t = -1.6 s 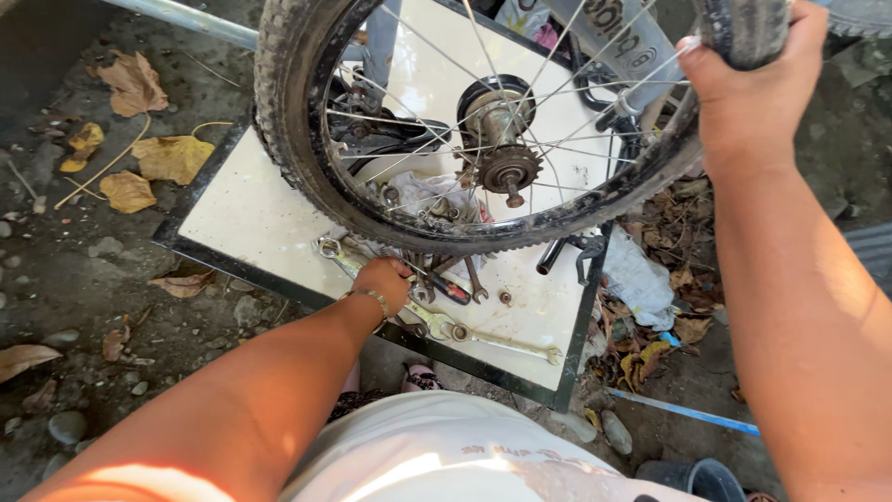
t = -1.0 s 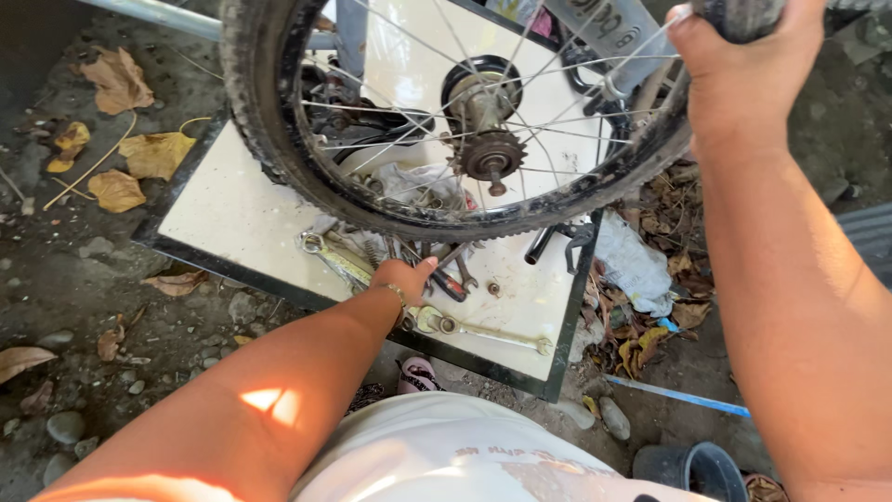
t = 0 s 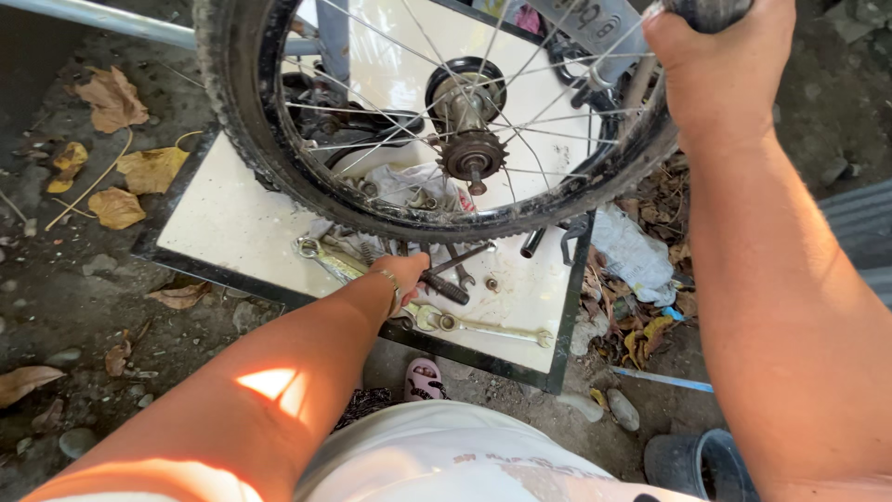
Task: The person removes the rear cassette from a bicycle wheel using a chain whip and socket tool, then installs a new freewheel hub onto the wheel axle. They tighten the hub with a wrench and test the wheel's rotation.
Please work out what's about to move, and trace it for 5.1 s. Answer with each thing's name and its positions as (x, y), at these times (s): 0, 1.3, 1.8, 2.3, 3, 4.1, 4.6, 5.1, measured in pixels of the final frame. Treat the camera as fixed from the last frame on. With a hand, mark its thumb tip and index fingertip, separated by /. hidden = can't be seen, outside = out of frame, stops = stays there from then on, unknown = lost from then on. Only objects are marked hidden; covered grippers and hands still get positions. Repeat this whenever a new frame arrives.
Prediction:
steel combination wrench: (454, 261) (459, 301) (503, 287) (548, 252) (544, 194) (547, 190) (551, 182) (554, 180)
red and black handled tool: (440, 286) (412, 340) (469, 284) (447, 282) (461, 328) stops
left hand: (424, 258)/(420, 282) (404, 299)/(415, 307) (450, 258)/(460, 266) (425, 262)/(421, 268) outside (424, 105)/(407, 48) (502, 197)/(499, 167) (513, 187)/(515, 170)
right hand: (655, 21)/outside (638, 138)/(713, 91) (529, 307)/(530, 296) (563, 285)/(551, 278) (571, 210)/(568, 200) (568, 204)/(565, 194) (575, 198)/(569, 191) (577, 192)/(570, 184)

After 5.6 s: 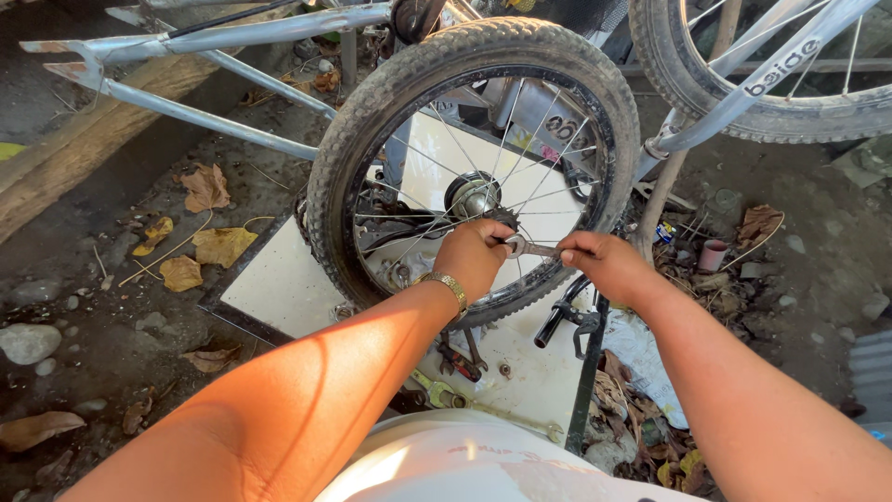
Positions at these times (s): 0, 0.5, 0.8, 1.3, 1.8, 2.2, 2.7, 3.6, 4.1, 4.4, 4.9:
steel combination wrench: (551, 251) (519, 283) (495, 279) (505, 304) (564, 278) (553, 272) (538, 281) (517, 287) (492, 281) (486, 285) (466, 292)
left hand: (509, 249)/(512, 236) (503, 250)/(495, 226) (495, 284)/(483, 272) (515, 302)/(502, 309) (507, 314)/(539, 297) (482, 247)/(487, 239) (513, 232)/(510, 251) (493, 248)/(493, 233) (472, 329)/(462, 310) (472, 339)/(465, 325) (437, 350)/(439, 345)
right hand: (564, 259)/(560, 254) (523, 293)/(516, 295) (485, 303)/(476, 303) (496, 337)/(487, 324) (586, 265)/(566, 259) (556, 276)/(537, 270) (541, 285)/(529, 283) (515, 285)/(505, 284) (484, 295)/(476, 295) (485, 291)/(476, 291) (475, 287)/(464, 287)

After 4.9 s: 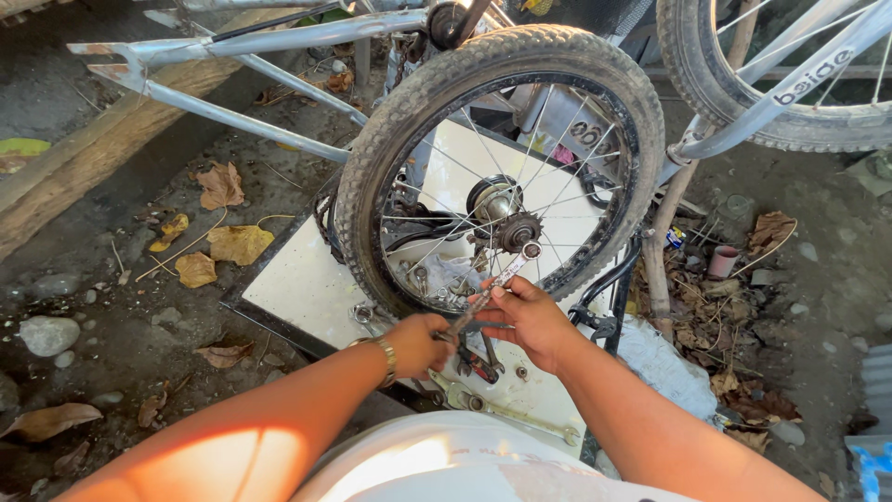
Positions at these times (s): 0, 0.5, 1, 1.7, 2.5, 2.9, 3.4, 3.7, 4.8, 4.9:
steel combination wrench: (486, 294) (462, 281) (463, 229) (578, 182) (534, 281) (529, 279) (511, 277) (504, 272) (482, 213) (500, 207)
left hand: (456, 351)/(457, 346) (411, 317)/(413, 308) (415, 223)/(413, 227) (530, 148)/(532, 137) (548, 279)/(529, 276) (534, 263)/(527, 272) (518, 267)/(525, 277) (510, 277)/(508, 283) (437, 187)/(436, 184) (467, 166)/(466, 167)
right hand: (496, 289)/(484, 289) (505, 273)/(500, 269) (524, 255)/(522, 236) (557, 207)/(555, 200) (545, 278)/(527, 278) (538, 286)/(522, 289) (532, 259)/(528, 245) (526, 263)/(517, 248) (540, 254)/(535, 239) (540, 257)/(533, 242)

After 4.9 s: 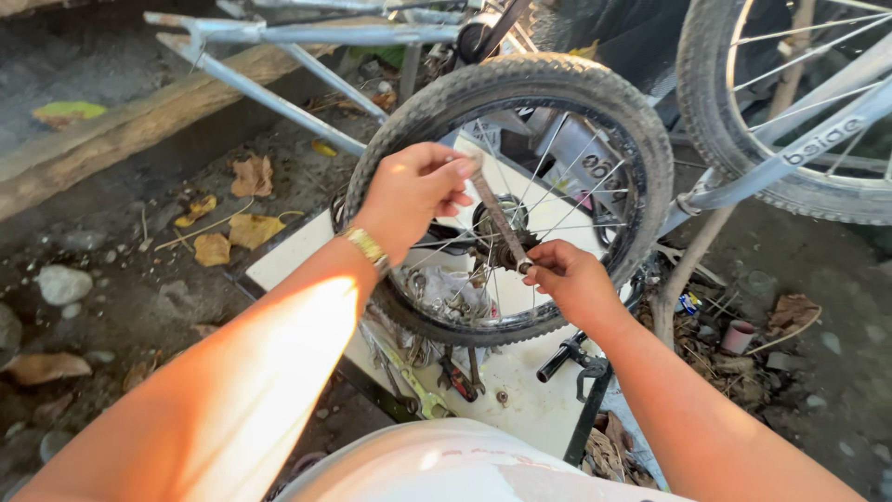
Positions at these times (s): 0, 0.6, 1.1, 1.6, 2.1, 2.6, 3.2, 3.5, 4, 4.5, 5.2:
steel combination wrench: (498, 213) (591, 214) hidden hidden hidden hidden (452, 283) (475, 222) (579, 203) (546, 243) (500, 299)
left hand: (465, 165)/(466, 168) (571, 186)/(572, 190) (530, 271)/(533, 260) (527, 270)/(532, 265) (520, 277)/(524, 273) (519, 274)/(517, 260) (510, 316)/(511, 290) (518, 283)/(504, 266) (531, 267)/(524, 261) (529, 278)/(521, 276) (527, 264)/(515, 261)
right hand: (533, 270)/(529, 256) (539, 260)/(535, 260) (536, 284)/(520, 284) (539, 262)/(541, 246) (522, 269)/(537, 260) (520, 271)/(524, 260) (537, 267)/(533, 270) (544, 266)/(534, 270) (535, 270)/(522, 264) (517, 292)/(506, 290) (521, 272)/(527, 263)

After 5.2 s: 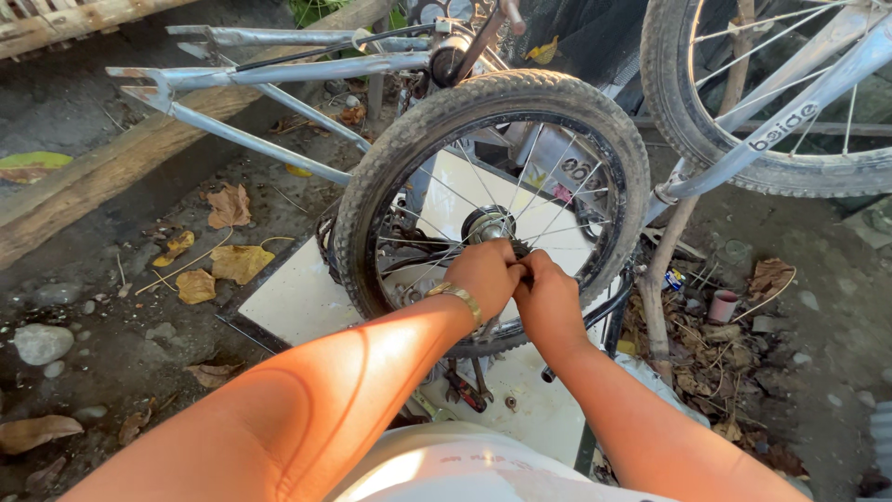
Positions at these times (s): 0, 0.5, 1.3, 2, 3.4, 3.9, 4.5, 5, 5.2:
steel combination wrench: (499, 307) (447, 269) (608, 266) (515, 321) (548, 204) (605, 247) (554, 312) (525, 385) (524, 382)
left hand: (522, 269)/(509, 267) (503, 306)/(481, 305) (533, 285)/(538, 271) (528, 281)/(530, 274) (538, 246)/(526, 249) (537, 264)/(544, 259) (529, 281)/(531, 266) stops
right hand: (517, 278)/(522, 268) (525, 261)/(526, 269) (538, 281)/(523, 276) (517, 292)/(530, 272) (538, 258)/(520, 271) (541, 260)/(529, 263) (528, 324)/(523, 339) (510, 407)/(511, 417) (507, 419)/(507, 421)

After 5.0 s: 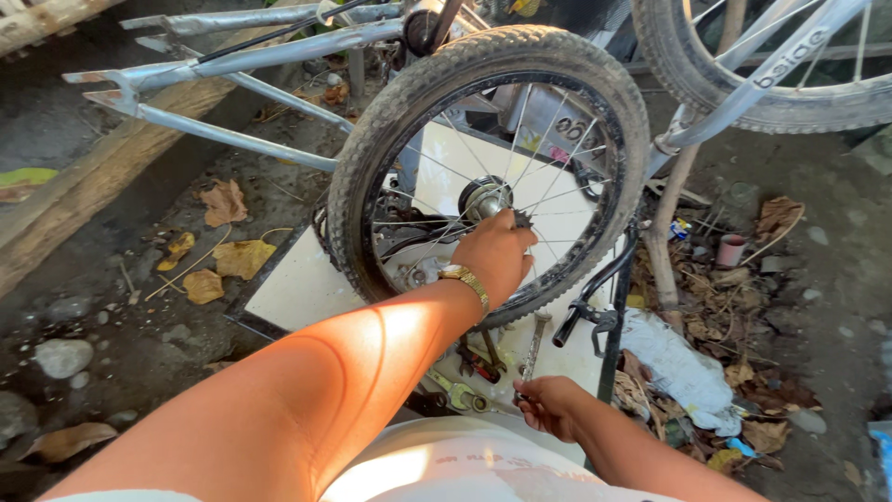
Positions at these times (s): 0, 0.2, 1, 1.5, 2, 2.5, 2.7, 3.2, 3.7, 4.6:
left hand: (526, 259)/(530, 242) (529, 255)/(524, 241) (409, 214)/(417, 193) (371, 219)/(322, 146) (362, 209)/(326, 137) (363, 210)/(327, 140) (362, 211)/(328, 141) (357, 211)/(325, 141) (356, 212)/(322, 142) (352, 217)/(317, 146)
right hand: (518, 382)/(520, 391) (516, 394)/(516, 396) (508, 255)/(536, 243) (510, 237)/(499, 263) (491, 248)/(500, 267) (485, 253)/(502, 267) (504, 246)/(493, 271) (484, 250)/(498, 266) (480, 252)/(495, 268) (499, 247)/(479, 276)

